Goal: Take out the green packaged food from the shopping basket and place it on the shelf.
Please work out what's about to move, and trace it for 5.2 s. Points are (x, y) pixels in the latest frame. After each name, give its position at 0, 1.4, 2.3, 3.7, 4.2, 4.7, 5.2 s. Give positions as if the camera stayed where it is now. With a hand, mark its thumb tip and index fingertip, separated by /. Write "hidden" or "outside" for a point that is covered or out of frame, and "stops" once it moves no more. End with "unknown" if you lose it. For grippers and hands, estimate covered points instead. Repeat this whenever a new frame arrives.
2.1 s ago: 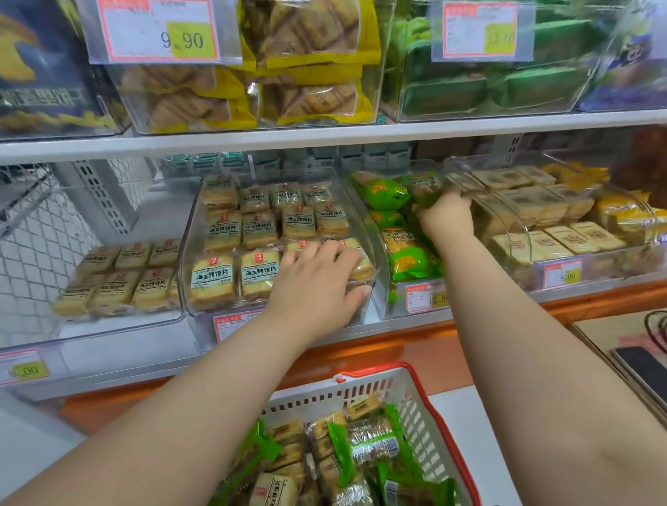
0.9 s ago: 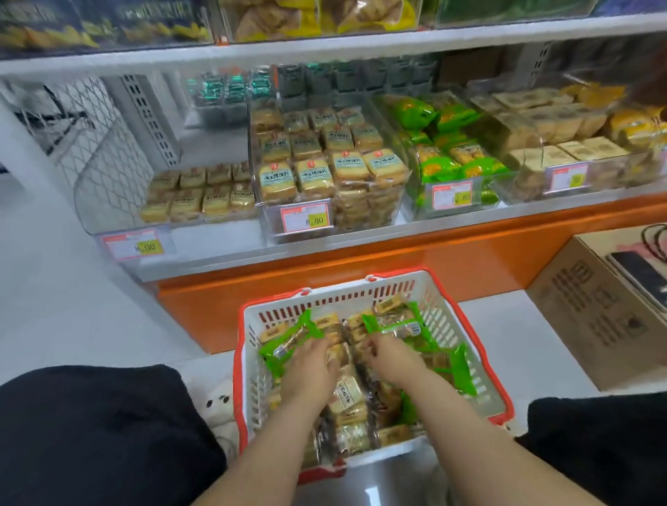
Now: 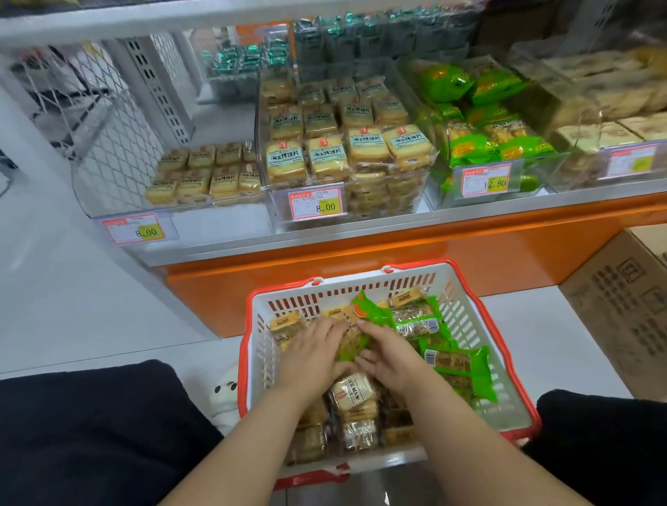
green snack packet: (360, 326) (468, 104) (471, 114) stops
green snack packet: (415, 319) (415, 319) (415, 319) (385, 299) (440, 228) (560, 76) (550, 118)
left hand: (358, 356)/(349, 315) (469, 164)/(468, 111) (443, 203)/(439, 140) (370, 299)/(379, 309) (432, 249)/(418, 243) (541, 114)/(572, 60) (534, 137)/(529, 120)
right hand: (353, 322)/(352, 323) (483, 110)/(490, 108) (523, 83)/(529, 74) (391, 302)/(376, 277) (436, 251)/(447, 218) (604, 47)/(556, 90) (589, 121)/(575, 138)

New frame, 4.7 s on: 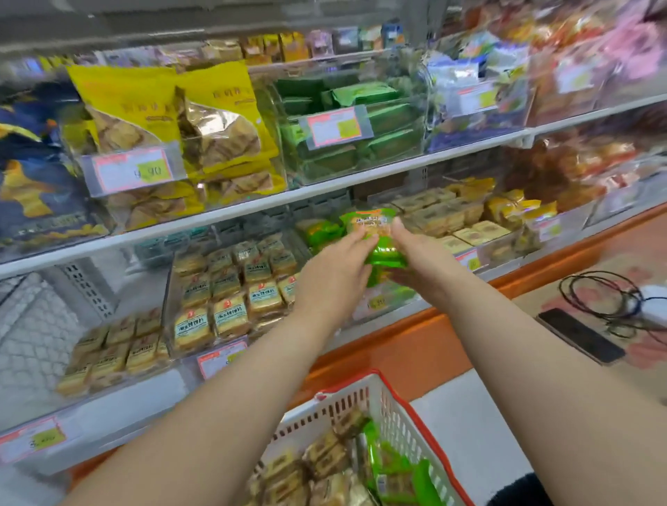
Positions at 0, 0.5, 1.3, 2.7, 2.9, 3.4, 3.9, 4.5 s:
green snack packet: (375, 235) (396, 248) (380, 248) stops
green snack packet: (406, 485) (406, 485) (406, 485) (306, 429) (321, 398) (301, 333) (328, 232) (312, 213)
left hand: (368, 263)/(374, 228) (389, 264)/(381, 253) (358, 343)/(358, 325) (292, 426)/(282, 421) (282, 379)/(295, 390) (289, 340)/(291, 340) (297, 278)/(289, 268) (291, 283)/(281, 268)
right hand: (388, 219)/(376, 244) (415, 250)/(417, 259) (364, 351)/(362, 359) (304, 491)/(317, 425) (330, 445)/(322, 370) (307, 336)/(324, 297) (322, 264)/(346, 229) (297, 221)/(341, 204)

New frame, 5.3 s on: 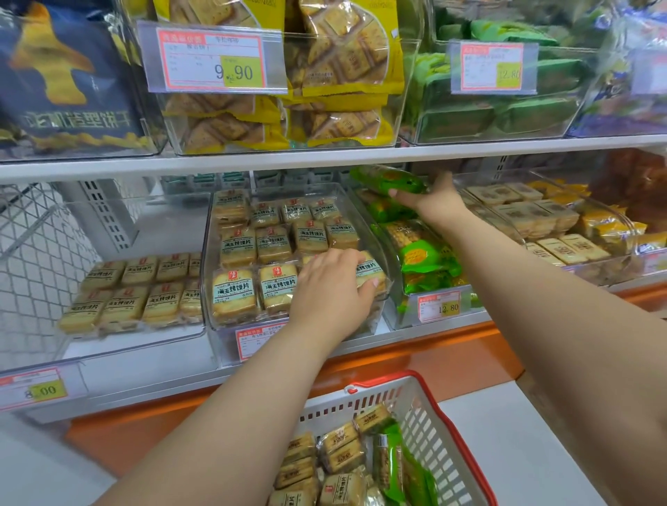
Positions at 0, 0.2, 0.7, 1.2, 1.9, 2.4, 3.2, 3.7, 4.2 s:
green snack packet: outside outside outside outside (392, 472) (435, 420) (510, 228) (453, 183) (432, 182)
left hand: (375, 272)/(363, 247) (376, 279)/(368, 254) (358, 449)/(360, 430) outside/(337, 502) (393, 497)/(386, 439) (443, 464)/(415, 394) (415, 239)/(411, 219) (422, 200)/(408, 178) (421, 197)/(404, 177)
right hand: (389, 189)/(431, 172) (399, 209)/(441, 183) (388, 440)/(388, 425) outside (434, 421)/(428, 395) (465, 360)/(449, 354) (556, 240)/(551, 234) (482, 190)/(479, 187) (464, 182)/(459, 182)

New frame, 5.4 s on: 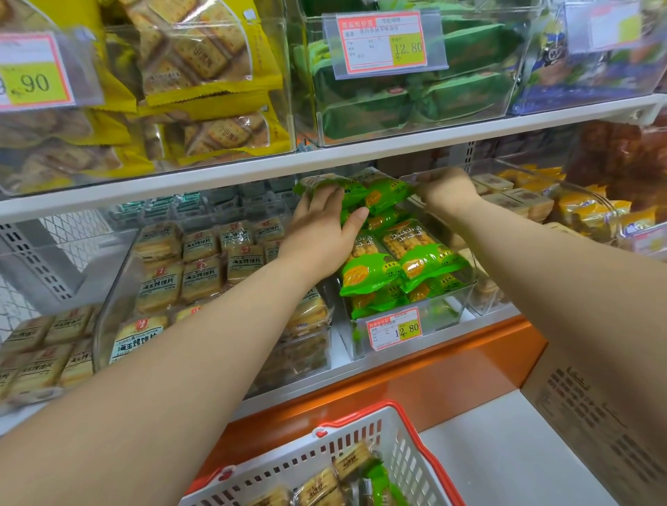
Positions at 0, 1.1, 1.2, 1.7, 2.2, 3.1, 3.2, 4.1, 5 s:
green snack packet: hidden outside outside outside outside (357, 237) (366, 233) stops
left hand: (361, 207)/(340, 188) outside outside outside (330, 505)/(330, 458) (371, 266)/(353, 228) (371, 270)/(356, 235) (367, 268)/(338, 229) (323, 394)/(330, 356)
right hand: (409, 186)/(408, 187) outside outside outside (401, 482)/(390, 455) (364, 222)/(394, 214) (368, 224)/(398, 209) (374, 229)/(399, 210) (370, 350)/(377, 340)

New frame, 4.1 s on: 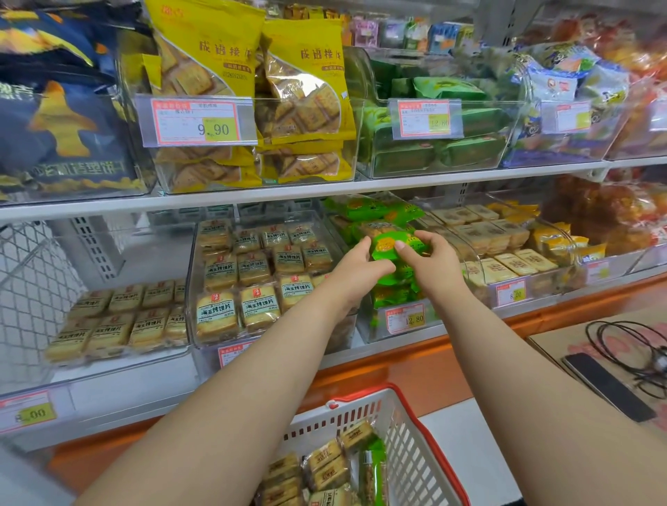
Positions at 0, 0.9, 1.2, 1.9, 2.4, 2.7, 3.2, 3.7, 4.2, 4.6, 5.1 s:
green snack packet: (373, 473) (373, 473) (374, 479) (354, 465) (353, 412) (385, 406) (472, 264) (450, 234) (432, 237) (432, 235) (439, 235)
left hand: (393, 268)/(368, 238) (359, 354)/(364, 329) (330, 472)/(336, 457) (340, 471)/(335, 464) (348, 437)/(324, 400) (371, 413)/(387, 388) (379, 251)/(375, 234) (403, 263)/(393, 230) (406, 268)/(394, 235) (405, 266)/(392, 235) (403, 271)/(394, 237)
right hand: (398, 240)/(415, 228) (390, 328)/(395, 322) (368, 468)/(376, 482) (340, 505)/(364, 474) (383, 429)/(384, 385) (412, 399)/(390, 343) (517, 253)/(505, 253) (476, 229)/(478, 234) (456, 233)/(457, 240) (453, 230)/(459, 233) (460, 235)/(479, 231)

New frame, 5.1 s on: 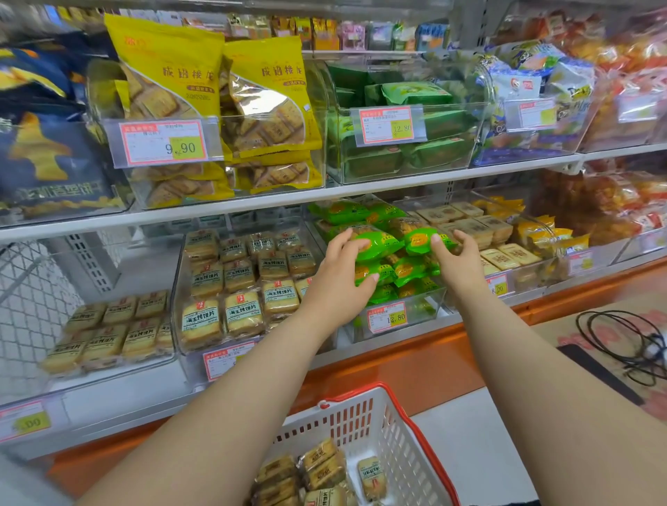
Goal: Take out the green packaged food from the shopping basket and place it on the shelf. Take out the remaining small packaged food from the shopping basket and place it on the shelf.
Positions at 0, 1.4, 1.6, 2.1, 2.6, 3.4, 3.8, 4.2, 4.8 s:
small clear-wrapped biscuit pack: outside outside outside (233, 499) (135, 448) (44, 385) (39, 384) (46, 374) (46, 374)
left hand: (377, 272)/(369, 239) outside/(248, 500) outside (225, 497)/(217, 481) (130, 440)/(132, 417) outside outside (87, 449)/(105, 425) outside
right hand: (435, 234)/(456, 229) outside/(308, 503) outside outside/(235, 469) outside/(136, 430) (56, 402)/(58, 392) (56, 385)/(45, 372) (120, 425)/(101, 424) outside

